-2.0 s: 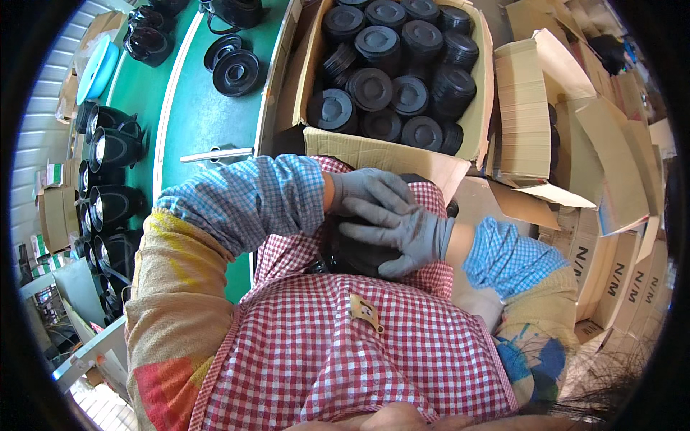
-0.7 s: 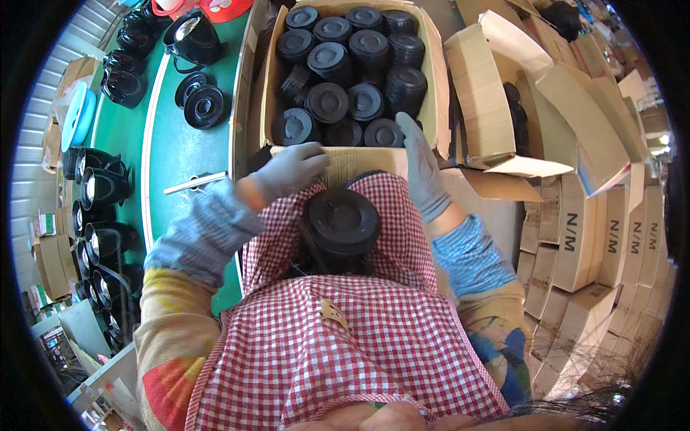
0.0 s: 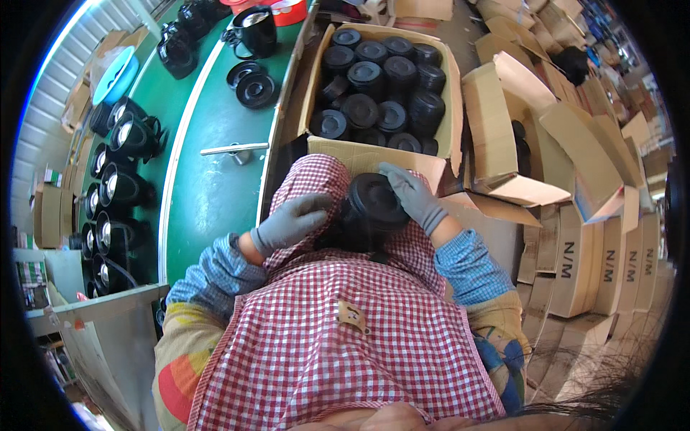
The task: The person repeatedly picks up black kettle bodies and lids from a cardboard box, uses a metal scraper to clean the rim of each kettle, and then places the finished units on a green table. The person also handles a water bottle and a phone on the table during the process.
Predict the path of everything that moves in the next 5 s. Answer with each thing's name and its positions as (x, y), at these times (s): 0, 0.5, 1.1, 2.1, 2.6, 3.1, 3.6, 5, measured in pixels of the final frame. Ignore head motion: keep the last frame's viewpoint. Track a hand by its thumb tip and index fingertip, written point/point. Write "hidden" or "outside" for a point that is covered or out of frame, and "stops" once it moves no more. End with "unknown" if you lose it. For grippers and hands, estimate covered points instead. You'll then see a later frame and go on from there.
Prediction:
round black lid: (378, 199) (379, 190) (379, 190) (370, 192) (372, 189) (370, 197) (369, 195) (376, 183)
metal T-handle tool: (235, 149) (251, 134) (388, 158) (381, 165) (387, 156) (384, 164) (382, 161) (212, 156)
left hand: (324, 214)/(331, 196) (234, 147)/(233, 144) (366, 170)/(370, 160) (373, 163)/(364, 170) (375, 162)/(363, 167) (379, 162)/(372, 172) (391, 162)/(377, 166) (210, 170)/(202, 163)
right hand: (390, 177)/(382, 168) (416, 159)/(414, 137) (400, 183)/(396, 164) (387, 194)/(382, 177) (405, 196)/(386, 165) (396, 198)/(388, 174) (386, 195)/(381, 178) (397, 167)/(387, 155)

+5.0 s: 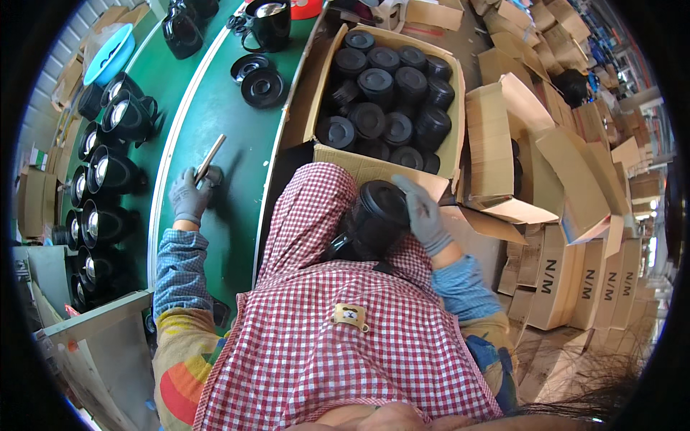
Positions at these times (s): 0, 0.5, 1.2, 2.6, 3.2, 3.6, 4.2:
black kettle body: (373, 223) (366, 225) (372, 225) (389, 234) (381, 227) (385, 220) (369, 222)
round black lid: (385, 204) (374, 204) (385, 199) (395, 205) (385, 206) (300, 109) (209, 132)
left hand: (203, 174)/(194, 166) (332, 149)/(351, 158) (341, 129)/(360, 127) (390, 246)/(409, 191) (365, 230)/(370, 172) (271, 91)/(273, 85) (207, 101)/(193, 102)
right hand: (408, 190)/(397, 176) (426, 196)/(410, 175) (467, 186)/(448, 166) (405, 221)/(416, 161) (422, 221)/(402, 169) (424, 168)/(404, 155) (376, 226)/(374, 203)

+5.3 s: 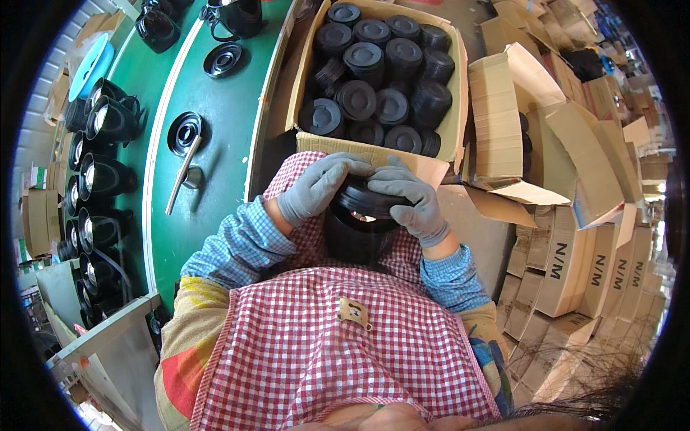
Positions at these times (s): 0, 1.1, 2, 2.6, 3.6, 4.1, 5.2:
black kettle body: (358, 231) (365, 231) (362, 227) (382, 202) stops
left hand: (346, 168)/(370, 171) (361, 212)/(372, 177) (347, 187)/(366, 179) (344, 184)/(359, 167) (394, 176)/(389, 171) (408, 185)/(409, 174) (387, 180)/(388, 173)
right hand: (390, 214)/(373, 189) (391, 196)/(376, 184) (424, 168)/(418, 108) (381, 179)/(384, 115) (330, 256)/(298, 214) (344, 247)/(319, 199) (337, 247)/(306, 213)

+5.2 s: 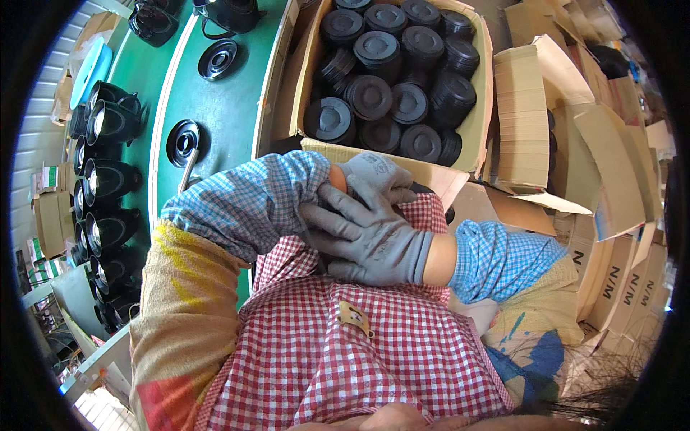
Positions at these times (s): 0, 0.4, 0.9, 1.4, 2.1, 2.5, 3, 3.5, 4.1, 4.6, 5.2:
black kettle body: (389, 228) (389, 228) (389, 228) (389, 228) (413, 222) (432, 216) (397, 257) (376, 187) (323, 53) (382, 21) (369, 37)
round black lid: hidden (383, 222) (387, 222) (390, 219) (469, 176) (463, 196) (454, 225) (382, 159) (297, 29) (351, 10) (331, 25)
left hand: (397, 199)/(399, 188) (415, 197)/(409, 186) (425, 196)/(418, 185) (436, 196)/(424, 184) (333, 194)/(343, 163) (338, 226)/(376, 222) (333, 252)/(358, 238) (334, 241)/(339, 209) (317, 81)/(322, 78) (382, 32)/(387, 39) (196, 60)/(182, 50)
right hand: (337, 276)/(305, 242) (320, 290)/(293, 249) (316, 292)/(295, 239) (309, 281)/(280, 251) (486, 233)/(477, 171) (497, 205)/(465, 170) (488, 274)/(463, 189) (359, 249)/(417, 164) (389, 187)/(394, 163) (380, 199)/(383, 176) (387, 187)/(386, 167)

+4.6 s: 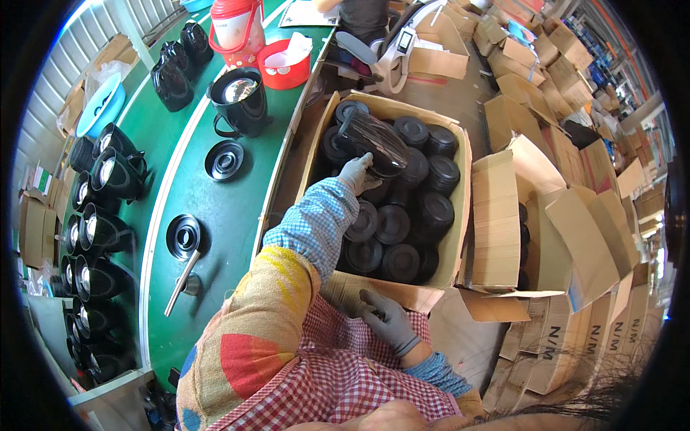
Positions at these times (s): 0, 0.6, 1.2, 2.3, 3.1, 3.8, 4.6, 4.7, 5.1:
black kettle body: (373, 141) (359, 165) stops
round black lid: (184, 237) (184, 237) (184, 237) (184, 237) (190, 220) (372, 357) (357, 361) (357, 361) (368, 363)
round black lid: (346, 127) (327, 153) stops
black kettle body: (116, 175) (116, 175) (124, 165) (349, 354) (356, 357) (356, 374) (347, 381) (347, 382) (351, 384)
left hand: (372, 153)/(375, 158) (203, 158)/(191, 142) (128, 182)/(123, 169) (320, 326)/(346, 323) (175, 227)/(170, 230) (353, 334)/(373, 325) (347, 349)/(364, 336) (347, 347)/(364, 329) (361, 377)/(372, 318)
right hand: (363, 314)/(366, 293) (369, 303)/(368, 284) (378, 302)/(380, 285) (377, 356)/(391, 331) (377, 345)/(375, 325) (401, 356)/(382, 338) (371, 355)/(372, 353) (369, 356)/(369, 352) (377, 358)/(375, 325)

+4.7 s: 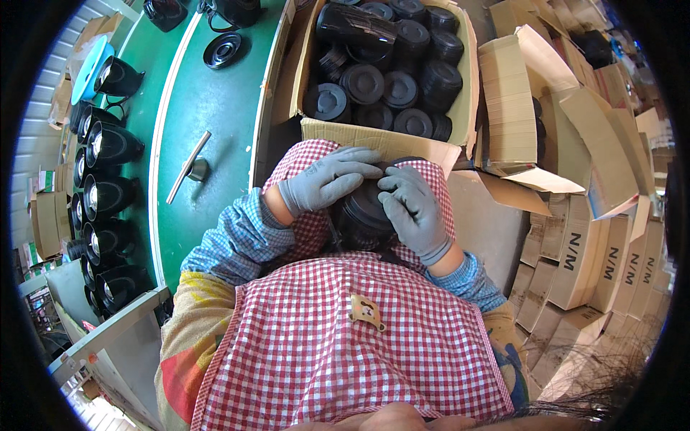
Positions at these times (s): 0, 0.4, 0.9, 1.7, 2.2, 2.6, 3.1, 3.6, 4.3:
round black lid: (372, 203) (384, 201) (384, 200) (371, 204) (373, 202) (374, 201) (358, 214) (374, 197) (374, 197)
metal T-handle tool: (189, 167) (189, 167) (189, 167) (189, 167) (189, 167) (189, 167) (189, 167) (188, 167) (385, 164)
left hand: (359, 185)/(377, 171) (378, 223)/(384, 149) (373, 202)/(372, 138) (386, 163)/(384, 153) (402, 171)/(401, 163) (395, 177)/(407, 164) (388, 184)/(392, 175) (190, 181)/(179, 170) (365, 177)/(362, 164)
right hand: (385, 199)/(385, 196) (394, 198)/(388, 164) (377, 222)/(376, 182) (362, 244)/(346, 177) (360, 244)/(336, 196) (374, 228)/(349, 198) (354, 237)/(328, 206) (421, 159)/(422, 126) (405, 181)/(388, 153)

